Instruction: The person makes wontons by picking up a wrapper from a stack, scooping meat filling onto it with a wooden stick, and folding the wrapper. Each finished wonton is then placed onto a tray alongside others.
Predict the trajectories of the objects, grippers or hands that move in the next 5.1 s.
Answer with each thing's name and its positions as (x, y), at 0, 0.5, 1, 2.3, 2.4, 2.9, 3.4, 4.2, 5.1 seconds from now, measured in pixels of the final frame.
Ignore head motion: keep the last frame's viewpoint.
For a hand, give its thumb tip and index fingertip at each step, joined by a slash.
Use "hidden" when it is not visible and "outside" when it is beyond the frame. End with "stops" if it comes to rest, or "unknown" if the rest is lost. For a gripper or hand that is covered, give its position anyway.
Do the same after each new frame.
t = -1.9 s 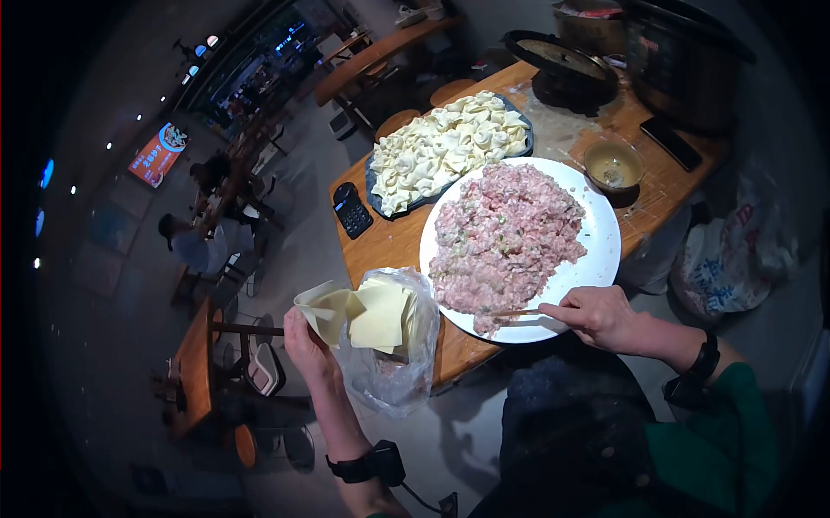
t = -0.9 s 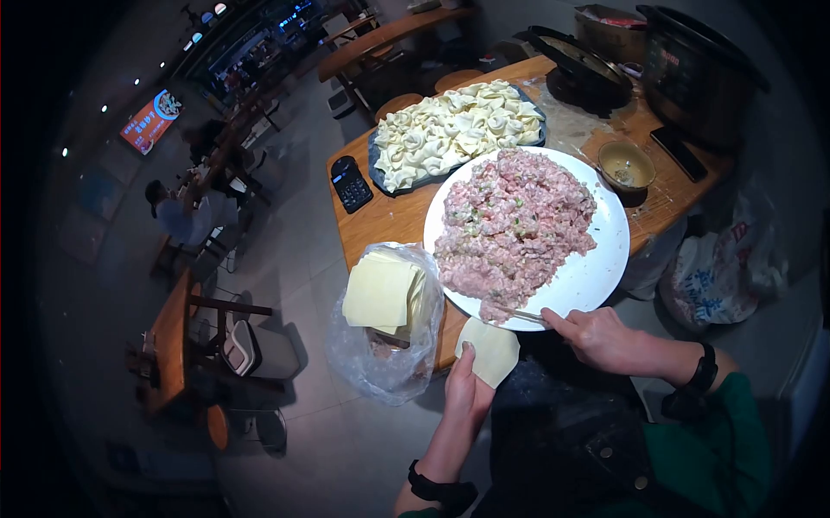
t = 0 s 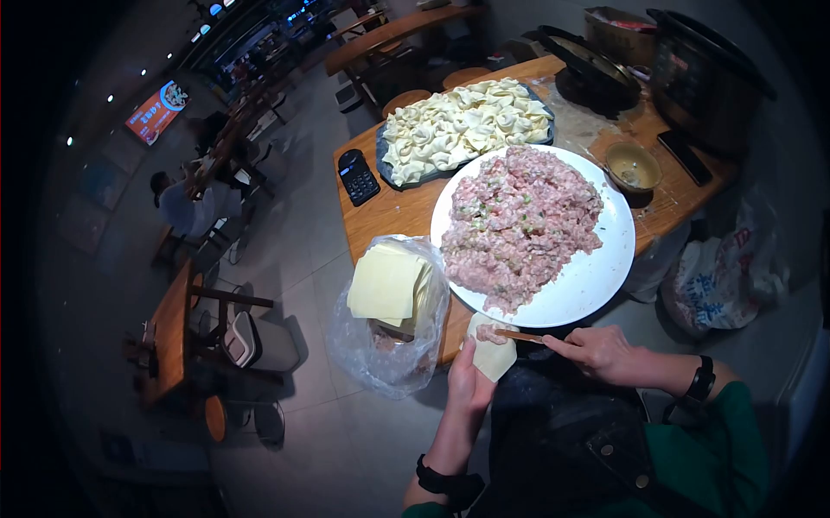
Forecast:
flat wooden stick: (524, 337) (534, 344) (512, 318) (607, 189) (562, 262) (529, 295) (485, 352) (473, 185) (569, 289)
pale wonton wrapper: (492, 346) (479, 354) (485, 340) (514, 320) (520, 317) (507, 324) (504, 330) hidden hidden
pale wonton wrapper: (384, 284) (384, 284) (384, 284) (384, 284) (384, 284) (384, 284) (384, 284) (384, 284) (426, 311)
left hand: (468, 333)/(489, 321) (450, 350)/(470, 332) (427, 338)/(456, 313) (502, 304)/(508, 291) (509, 303)/(512, 287) (480, 312)/(477, 291) (500, 330)/(499, 313) (382, 312)/(382, 296) (392, 309)/(400, 286)
right hand: (579, 359)/(545, 338) (584, 351)/(554, 343) (556, 329)/(526, 322) (633, 201)/(633, 205) (599, 264)/(597, 268) (524, 346)/(526, 327) (521, 319)/(524, 314) (513, 187)/(500, 172) (610, 302)/(593, 291)

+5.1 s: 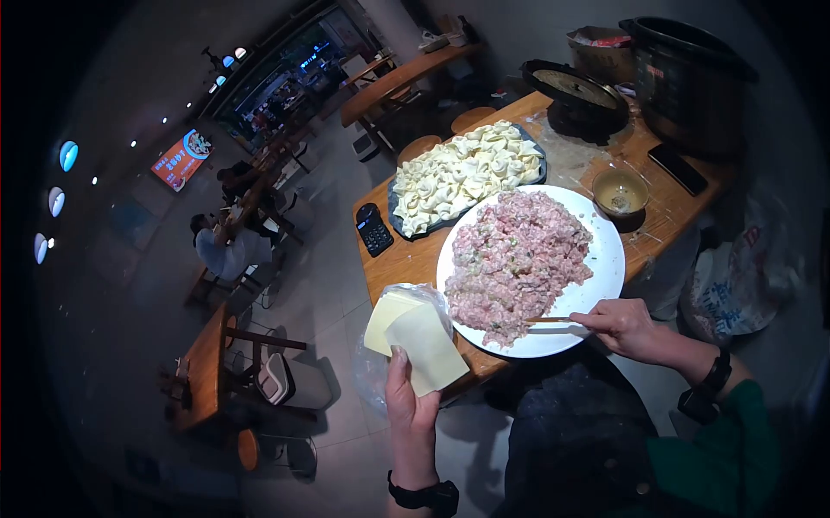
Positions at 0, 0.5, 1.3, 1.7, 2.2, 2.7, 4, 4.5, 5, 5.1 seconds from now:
flat wooden stick: (555, 320) (525, 328) (521, 340) (521, 362) (518, 362) (505, 375) (594, 251) (570, 234) (501, 315) (513, 317)
pale wonton wrapper: (427, 347) (490, 393) (505, 374) (504, 375) (505, 379) (496, 378) (461, 353) (496, 348) (488, 350) (488, 350)
left hand: (394, 346)/(403, 327) (471, 387)/(481, 376) (482, 367)/(497, 355) (481, 368)/(498, 354) (476, 373)/(496, 357) (462, 380)/(482, 360) (437, 347)/(442, 331) (481, 336)/(483, 322) (460, 340)/(459, 322) (461, 345)/(461, 326)
right hand: (597, 328)/(577, 320) (574, 338)/(550, 328) (564, 351)/(535, 337) (573, 374)/(541, 362) (568, 376)/(540, 358) (545, 373)/(531, 366) (615, 264)/(608, 252) (599, 237)/(600, 244) (503, 372)/(508, 338) (502, 358)/(504, 340)

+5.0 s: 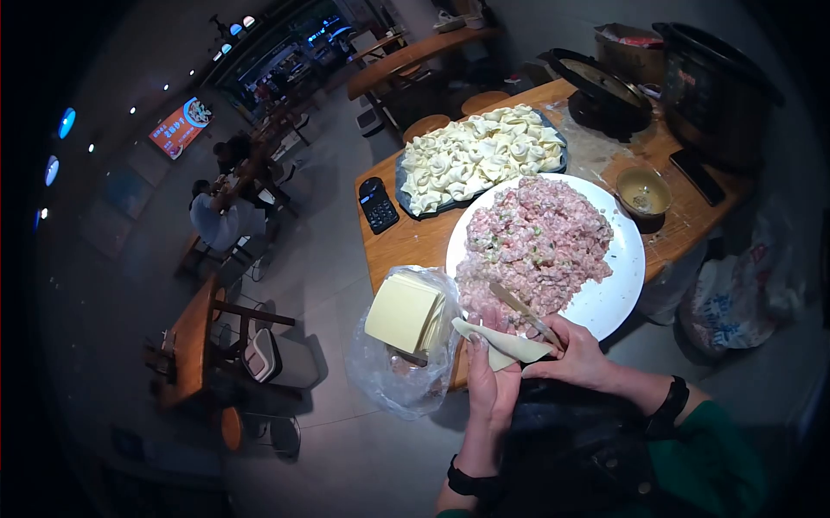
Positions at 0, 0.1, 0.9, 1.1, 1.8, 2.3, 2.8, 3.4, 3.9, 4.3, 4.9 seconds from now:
flat wooden stick: (523, 310) (534, 312) (465, 220) (443, 135) (545, 294) (594, 224) (653, 220) (629, 200) (588, 285) (532, 402) (558, 451)
pale wonton wrapper: (503, 346) (502, 345) (470, 250) hidden hidden hidden hidden hidden hidden hidden hidden
folded pale wonton: hidden hidden hidden hidden hidden hidden (413, 160) (443, 152) (566, 355) (545, 396) (559, 404)
left hand: (475, 333)/(473, 313) (475, 339)/(475, 318) (484, 345)/(477, 314) (428, 349)/(424, 323) (404, 337)/(405, 326) (389, 220)/(391, 212) (417, 166)/(416, 166) (431, 151)/(431, 149) (550, 366)/(551, 345) (531, 386)/(561, 385) (552, 407)/(561, 389)
right hand: (522, 371)/(527, 335) (520, 356)/(522, 336) (480, 232)/(485, 221) (458, 157)/(466, 133) (581, 303)/(566, 290) (623, 239)/(613, 233) (668, 235)/(663, 239) (634, 229)/(620, 231) (589, 338)/(582, 339) (574, 403)/(569, 393) (592, 417)/(578, 416)

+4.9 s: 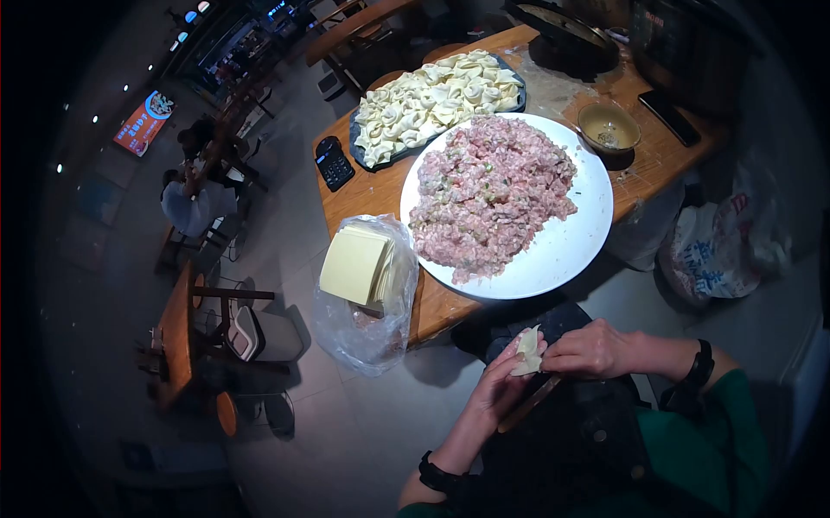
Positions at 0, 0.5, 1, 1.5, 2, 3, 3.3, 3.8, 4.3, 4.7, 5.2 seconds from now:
flat wooden stick: (529, 404) (604, 166) (573, 202) (521, 283) (530, 280) (444, 95) (509, 217) (530, 260) (528, 281) (533, 287) (494, 261)
folded pale wonton: (528, 352) (507, 353) (504, 334) (507, 322) (501, 307) hidden hidden hidden hidden hidden hidden
left hand: (521, 355)/(531, 336) (502, 338)/(507, 325) (489, 316)/(498, 303) (486, 307)/(489, 286) (472, 296)/(473, 275) (363, 293)/(359, 274) (342, 290)/(341, 280) (342, 287)/(345, 284) (346, 295)/(352, 292) (342, 265)/(342, 260) (292, 292)/(312, 256)
right hand: (564, 366)/(548, 365) (638, 185)/(632, 173) (606, 206)/(610, 216) (557, 287)/(556, 294) (525, 310)/(522, 297) (461, 126)/(463, 97) (545, 229)/(527, 219) (564, 268)/(548, 256) (563, 290)/(548, 278) (570, 294)/(556, 283) (553, 278)/(519, 259)

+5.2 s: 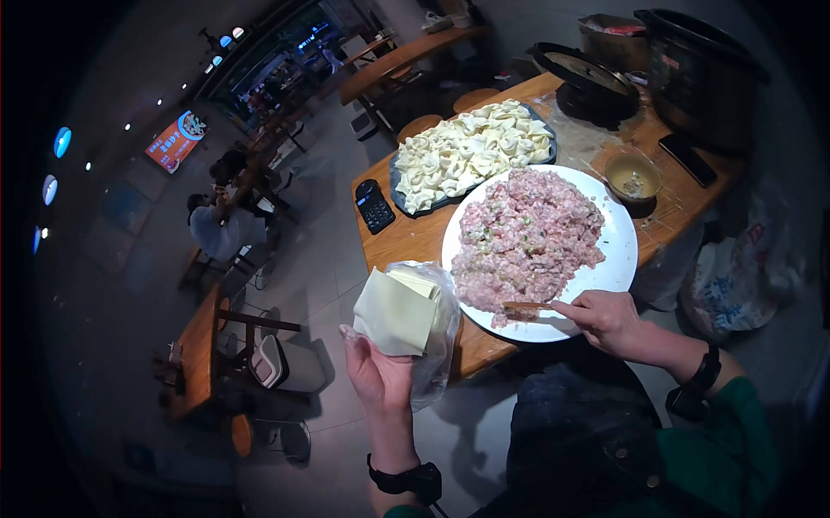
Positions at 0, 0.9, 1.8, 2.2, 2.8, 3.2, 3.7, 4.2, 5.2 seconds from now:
flat wooden stick: (532, 307) (531, 323) (506, 335) (534, 327) (528, 333) (519, 357) (533, 345) (516, 329) (645, 189)
pale wonton wrapper: (393, 315) (498, 370) (501, 357) (504, 358) (500, 364) (501, 362) (491, 355) (481, 346) (504, 326)
left hand: (346, 329)/(366, 297) (475, 366)/(490, 353) (477, 345)/(495, 332) (482, 349)/(499, 336) (476, 362)/(495, 346) (475, 360)/(495, 345) (465, 355)/(483, 337) (441, 342)/(452, 299) (492, 319)/(495, 303)
right hand: (583, 322)/(554, 305) (578, 340)/(552, 317) (559, 354)/(527, 334) (580, 350)/(551, 328) (571, 342)/(552, 332) (573, 364)/(541, 355) (583, 350)/(562, 343) (555, 338)/(523, 334) (667, 195)/(661, 191)

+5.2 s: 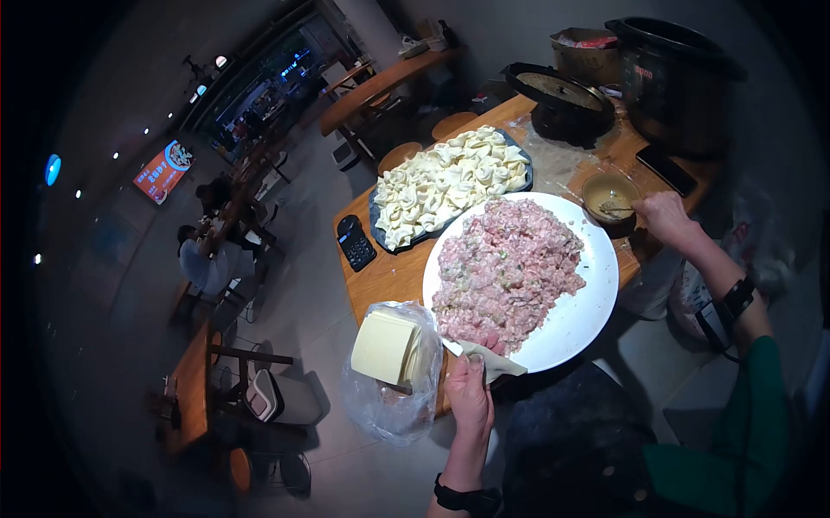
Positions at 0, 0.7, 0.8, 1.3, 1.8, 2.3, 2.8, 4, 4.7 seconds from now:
flat wooden stick: (622, 208) (528, 333) (530, 333) (502, 390) (461, 174) (554, 295) (536, 339) (531, 342) (535, 359)
pale wonton wrapper: (486, 360) (502, 364) (504, 365) (524, 370) hidden hidden hidden hidden hidden
pale wonton wrapper: (383, 347) (383, 347) (383, 347) (383, 347) (383, 347) (384, 343) (339, 343) (508, 393) (505, 393)
left hand: (472, 356)/(475, 339) (477, 356)/(476, 336) (480, 360)/(480, 339) (514, 371)/(515, 353) (385, 366)/(381, 348) (379, 366)/(376, 363) (311, 350)/(321, 330) (484, 386)/(500, 373) (480, 384)/(498, 369)
right hand: (645, 212)/(639, 209) (532, 383)/(536, 357) (522, 384)/(530, 366) (531, 360)/(519, 351) (476, 200)/(484, 180) (583, 306)/(570, 297) (584, 346)/(560, 337) (579, 357)/(553, 343) (587, 376)/(559, 357)

